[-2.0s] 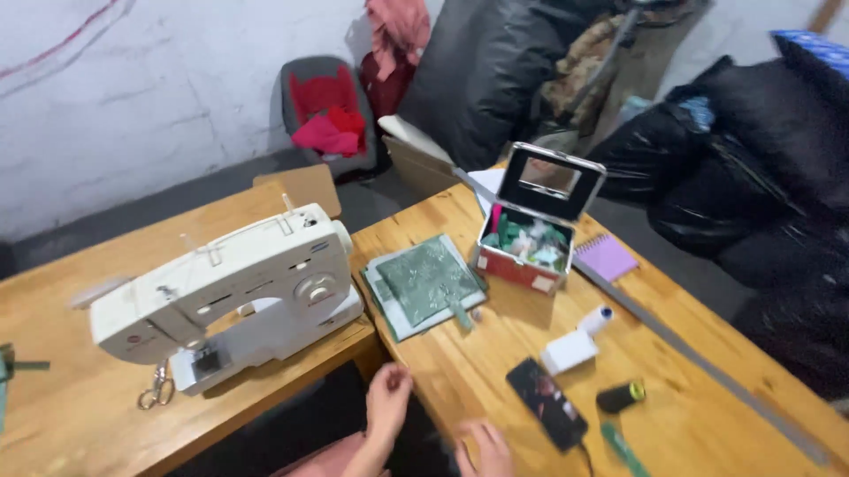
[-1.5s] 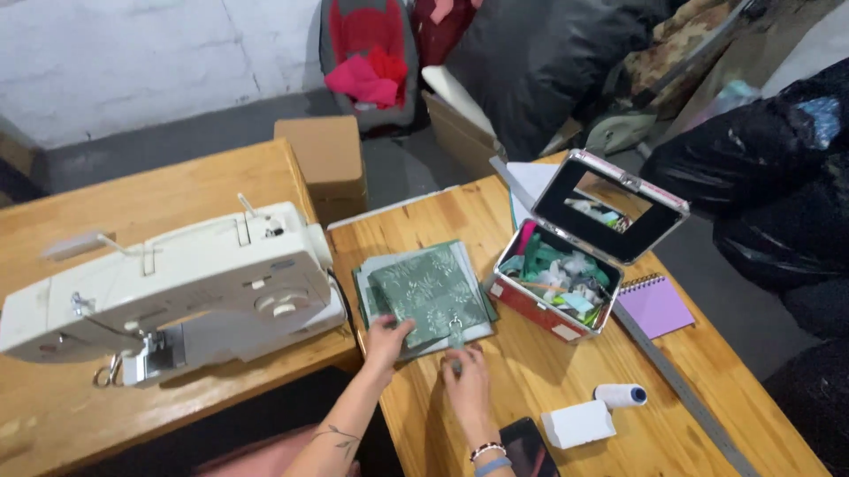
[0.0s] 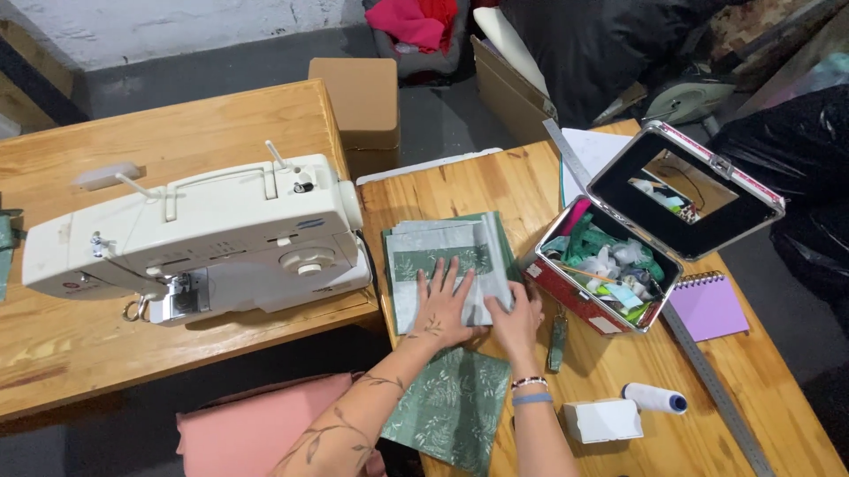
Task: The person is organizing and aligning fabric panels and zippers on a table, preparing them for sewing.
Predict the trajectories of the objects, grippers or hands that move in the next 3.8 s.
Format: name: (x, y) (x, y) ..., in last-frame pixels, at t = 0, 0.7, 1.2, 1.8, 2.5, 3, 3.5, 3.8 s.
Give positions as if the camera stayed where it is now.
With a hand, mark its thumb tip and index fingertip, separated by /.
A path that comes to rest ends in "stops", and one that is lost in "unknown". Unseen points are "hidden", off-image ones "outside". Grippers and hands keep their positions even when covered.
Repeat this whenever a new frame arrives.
green leaf-print fabric square: (444, 401) (444, 401) (444, 401) outside outside outside outside outside
stack of pale and green fabric panels: (448, 278) (458, 266) (608, 408) outside outside outside outside outside
short green leaf-print fabric strip: (442, 261) (465, 236) (468, 269) (448, 321) (448, 321) hidden hidden hidden
left hand: (483, 330)/(472, 271) (453, 254)/(446, 247) (453, 281)/(443, 262) outside outside outside outside outside
right hand: (484, 299)/(501, 286) (479, 279)/(497, 261) (627, 461)/(665, 436) outside outside outside outside outside

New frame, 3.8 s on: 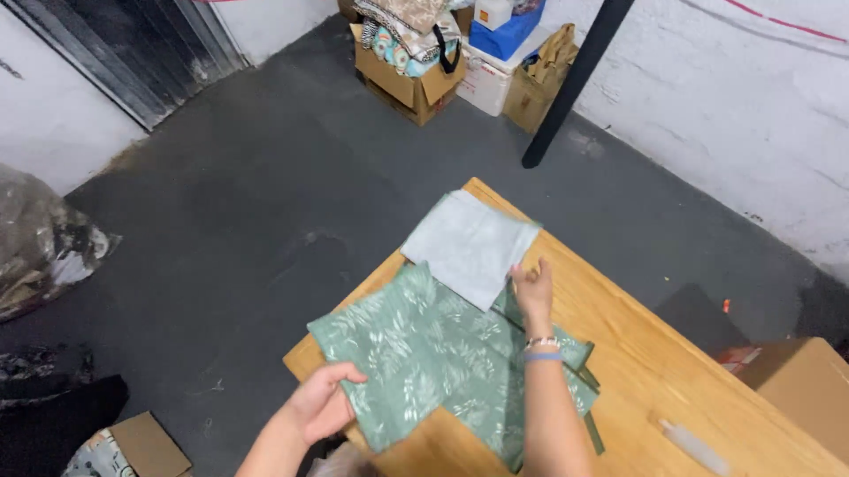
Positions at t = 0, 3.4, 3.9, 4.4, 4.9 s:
green leaf-print fabric square: (390, 352) hidden hidden hidden (621, 250)
stack of pale and green fabric panels: (471, 246) hidden hidden hidden (548, 233)
beige bamboo-print tote bag: (405, 11) (405, 11) (291, 34) outside (356, 177)
right hand: (515, 266)/(540, 259) (331, 55)/(335, 57) (326, 55)/(334, 61) outside (363, 157)/(354, 163)

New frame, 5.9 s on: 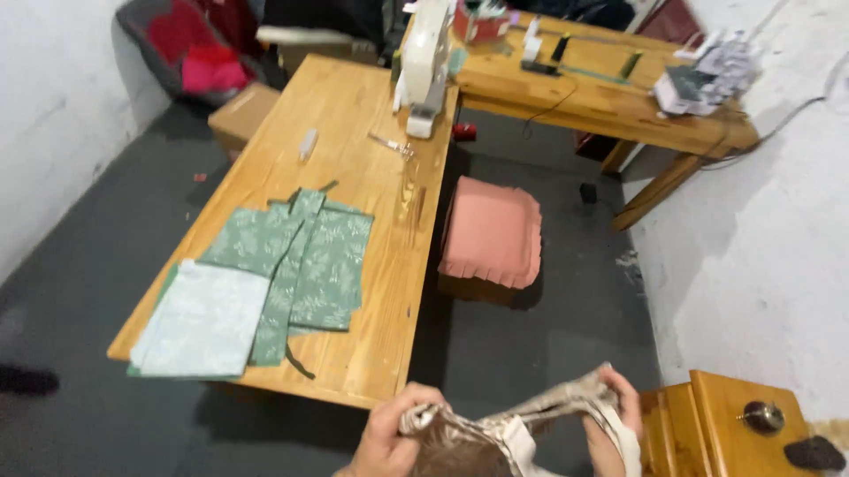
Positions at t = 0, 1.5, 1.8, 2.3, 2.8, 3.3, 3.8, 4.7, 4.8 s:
beige bamboo-print tote bag: (511, 437) (368, 256) (368, 247) (366, 218) (372, 245) (368, 240) (374, 260) (369, 250) (370, 242)
left hand: (418, 422)/(445, 411) (313, 251)/(297, 273) (229, 215)/(215, 233) (271, 210)/(291, 204) (388, 301)/(393, 311) (344, 270)/(339, 296) (290, 315)/(297, 320) (337, 259)/(333, 266) (352, 249)/(357, 260)
right hand: (582, 411)/(609, 378) (344, 202)/(339, 199) (317, 222)/(315, 217) (347, 194)/(332, 194) (373, 207)/(362, 215) (357, 247)/(350, 251) (319, 280)/(300, 281) (357, 254)/(359, 247) (374, 241)/(385, 243)

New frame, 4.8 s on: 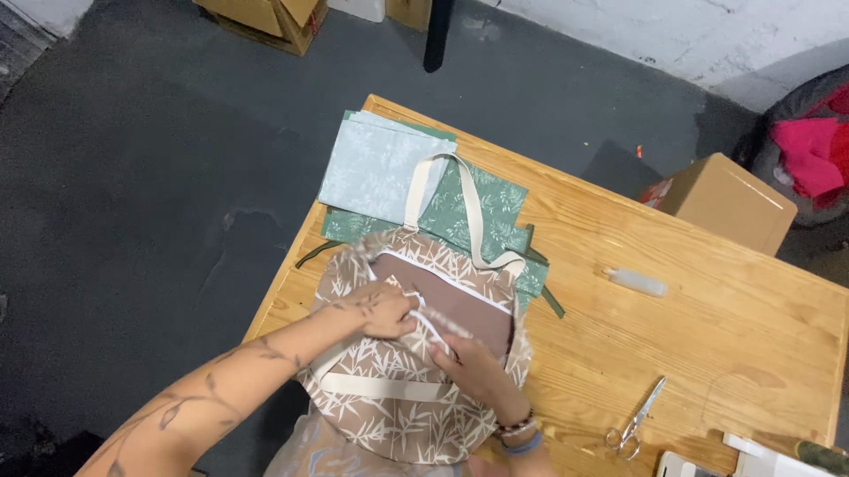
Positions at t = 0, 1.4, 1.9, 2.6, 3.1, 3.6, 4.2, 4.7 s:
beige bamboo-print tote bag: (418, 347) (397, 364) (394, 366) (389, 381) (395, 376) (391, 368) (404, 384) (661, 356)
rectangular beige zipper pouch: hidden (583, 302) (679, 346) stops
curved beige zipper pouch: hidden hidden hidden hidden (543, 316) (605, 330) (603, 332) (612, 367)
curved beige zipper pouch: hidden hidden hidden hidden hidden (575, 337) (605, 332) (605, 332)
left hand: (414, 321)/(406, 324) (397, 426)/(373, 419) (419, 389)/(406, 369) (353, 421)/(378, 434) (377, 402)/(372, 383) (414, 381)/(417, 355) (380, 360)/(393, 331) outside
right hand: (432, 351)/(432, 365) (631, 331)/(654, 319) (527, 335)/(543, 321) (380, 399)/(385, 368) (544, 338)/(558, 316) (603, 365)/(643, 385) (597, 363)/(612, 376) (625, 384)/(628, 382)

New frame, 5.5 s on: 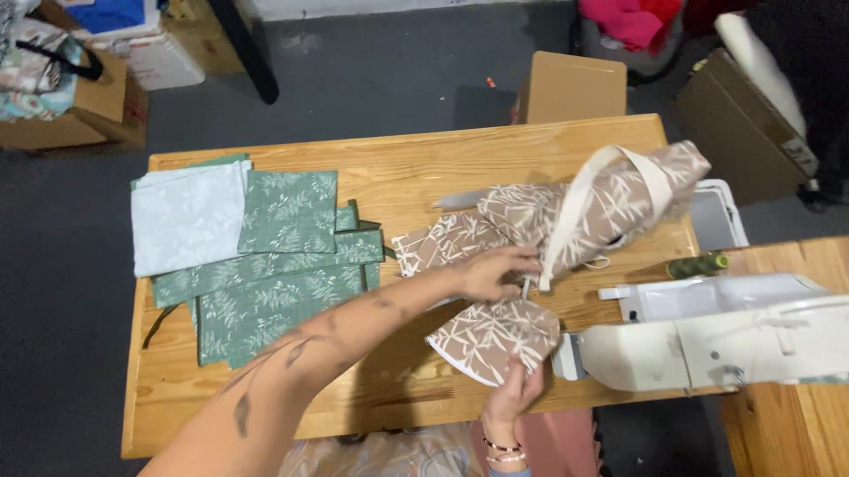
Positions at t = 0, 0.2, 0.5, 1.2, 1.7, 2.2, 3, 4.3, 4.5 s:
curved beige zipper pouch: (495, 339) (465, 356) (354, 343) (293, 327) (260, 332) (249, 345) (217, 406) (223, 438) (209, 403)
left hand: (526, 291)/(551, 269) (466, 313)/(472, 280) (341, 360)/(330, 317) (257, 339)/(250, 323) (211, 365)/(206, 330) (198, 401)/(215, 363) (190, 407)/(174, 369) (194, 403)/(207, 389) (161, 392)/(162, 373)
right hand: (512, 359)/(526, 339) (493, 371)/(498, 350) (425, 321)/(427, 307) (337, 315)/(356, 294) (315, 335)/(319, 310) (332, 302)/(332, 288) (255, 389)/(260, 372) (282, 373)/(268, 370) (281, 370)/(299, 325)

